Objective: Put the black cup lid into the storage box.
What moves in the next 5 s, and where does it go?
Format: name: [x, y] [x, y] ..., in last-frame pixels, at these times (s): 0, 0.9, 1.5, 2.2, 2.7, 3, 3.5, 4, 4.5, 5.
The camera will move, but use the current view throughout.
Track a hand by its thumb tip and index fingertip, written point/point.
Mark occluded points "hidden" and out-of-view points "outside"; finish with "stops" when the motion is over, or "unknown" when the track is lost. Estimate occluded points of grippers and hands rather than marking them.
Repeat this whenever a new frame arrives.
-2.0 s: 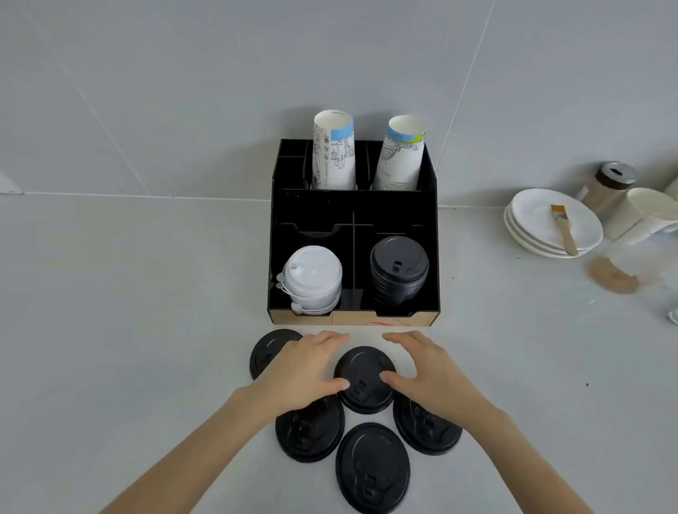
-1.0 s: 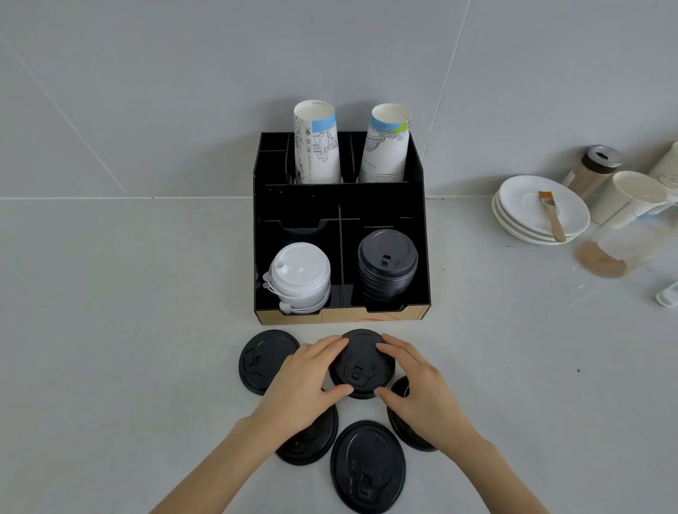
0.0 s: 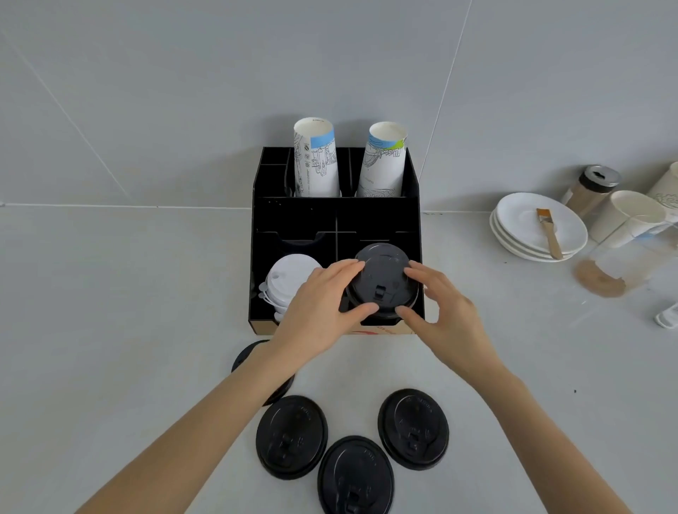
black cup lid: [381, 284] [384, 265] [384, 264] [384, 268] [384, 268] [384, 268] [384, 268] hidden hidden hidden
black cup lid: [413, 428] [413, 428] [413, 428] [413, 428] [414, 428] [409, 415] [395, 358] [386, 273] [382, 261] [384, 265]
left hand: [379, 301]/[367, 255] [381, 277]/[368, 241] [378, 282]/[366, 243] [396, 393]/[395, 342] [407, 450]/[413, 389] [403, 436]/[405, 377] [387, 374]/[384, 318] [373, 286]/[362, 250] [369, 270]/[362, 240] [373, 276]/[365, 245]
right hand: [398, 307]/[400, 268] [395, 280]/[399, 251] [395, 285]/[401, 251] [423, 387]/[430, 342] [420, 454]/[426, 399] [415, 442]/[423, 389] [403, 385]/[412, 334] [393, 293]/[405, 257] [388, 276]/[399, 244] [388, 285]/[402, 250]

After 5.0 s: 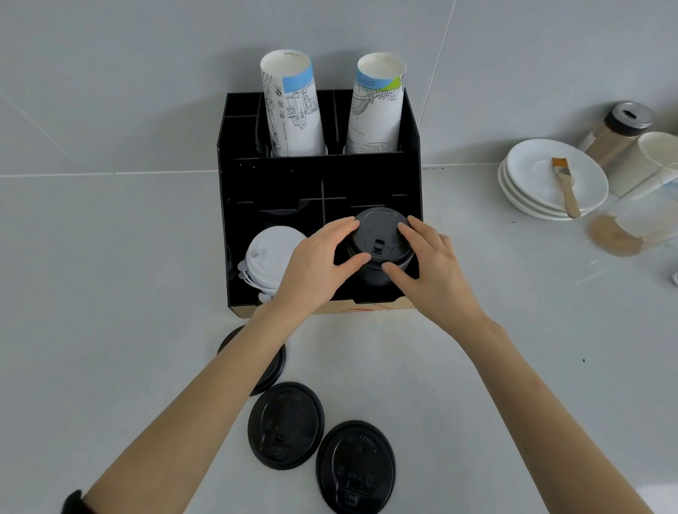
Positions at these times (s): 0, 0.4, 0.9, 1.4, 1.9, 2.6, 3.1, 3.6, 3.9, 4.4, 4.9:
black cup lid: [286, 425] [286, 425] [286, 425] [286, 425] [285, 425] [301, 400] [334, 338] [373, 257] [381, 232] stops
left hand: [367, 251]/[357, 214] [364, 253]/[352, 214] [314, 312]/[308, 268] [266, 403]/[260, 357] [269, 452]/[262, 396] [289, 441]/[278, 375] [322, 364]/[310, 314] [358, 281]/[347, 236] [367, 252]/[357, 211] stops
right hand: [385, 261]/[400, 218] [384, 262]/[397, 214] [365, 308]/[376, 257] [305, 426]/[309, 364] [297, 448]/[298, 381] [318, 422]/[318, 365] [348, 364]/[354, 308] [390, 281]/[395, 232] [396, 253]/[402, 209] [393, 251]/[399, 210] [390, 256]/[401, 215]

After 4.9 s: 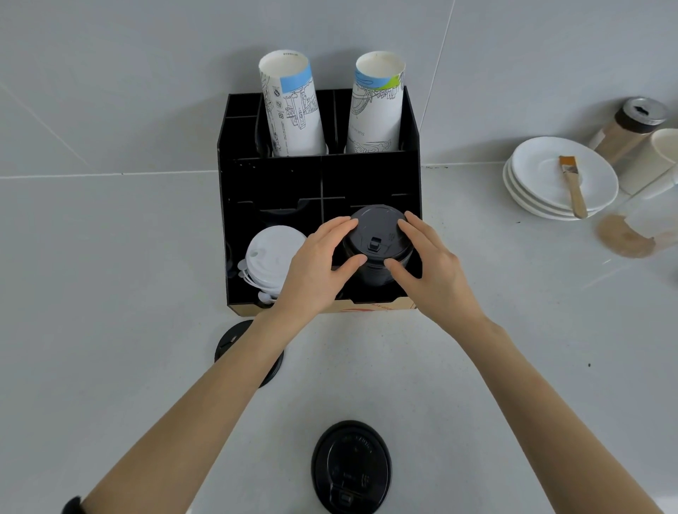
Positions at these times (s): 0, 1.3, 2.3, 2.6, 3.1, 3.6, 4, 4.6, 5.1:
black cup lid: [351, 468] [351, 468] [351, 459] [352, 436] [360, 359] [369, 280] [376, 235] stops
left hand: [362, 255]/[354, 216] [343, 363]/[338, 312] [338, 491]/[349, 421] [339, 467]/[343, 400] [342, 389]/[339, 332] [351, 306]/[346, 248] [365, 258]/[357, 207] [369, 252]/[362, 206] [359, 255]/[352, 209]
right hand: [388, 256]/[399, 215] [380, 379]/[393, 316] [352, 504]/[355, 422] [357, 474]/[362, 408] [370, 398]/[378, 345] [379, 309]/[392, 259] [385, 261]/[398, 219] stops

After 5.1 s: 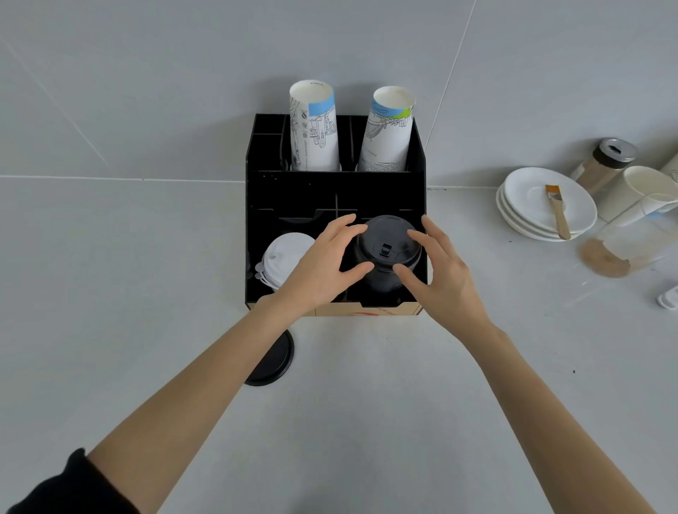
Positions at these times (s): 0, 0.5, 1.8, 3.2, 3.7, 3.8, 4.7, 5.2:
black cup lid: [264, 354] [264, 354] [281, 373] [351, 302] [382, 249] [386, 241] stops
left hand: [371, 260]/[366, 220] [285, 306]/[278, 264] [266, 393]/[258, 339] [334, 322]/[328, 270] [368, 266]/[364, 221] [372, 259]/[368, 216] [373, 251]/[370, 216] [369, 253]/[366, 218]
right hand: [397, 265]/[407, 228] [338, 311]/[339, 267] [274, 397]/[277, 336] [358, 332]/[362, 281] [390, 273]/[398, 230] [393, 267]/[401, 225] [392, 261]/[404, 224] [391, 260]/[401, 224]

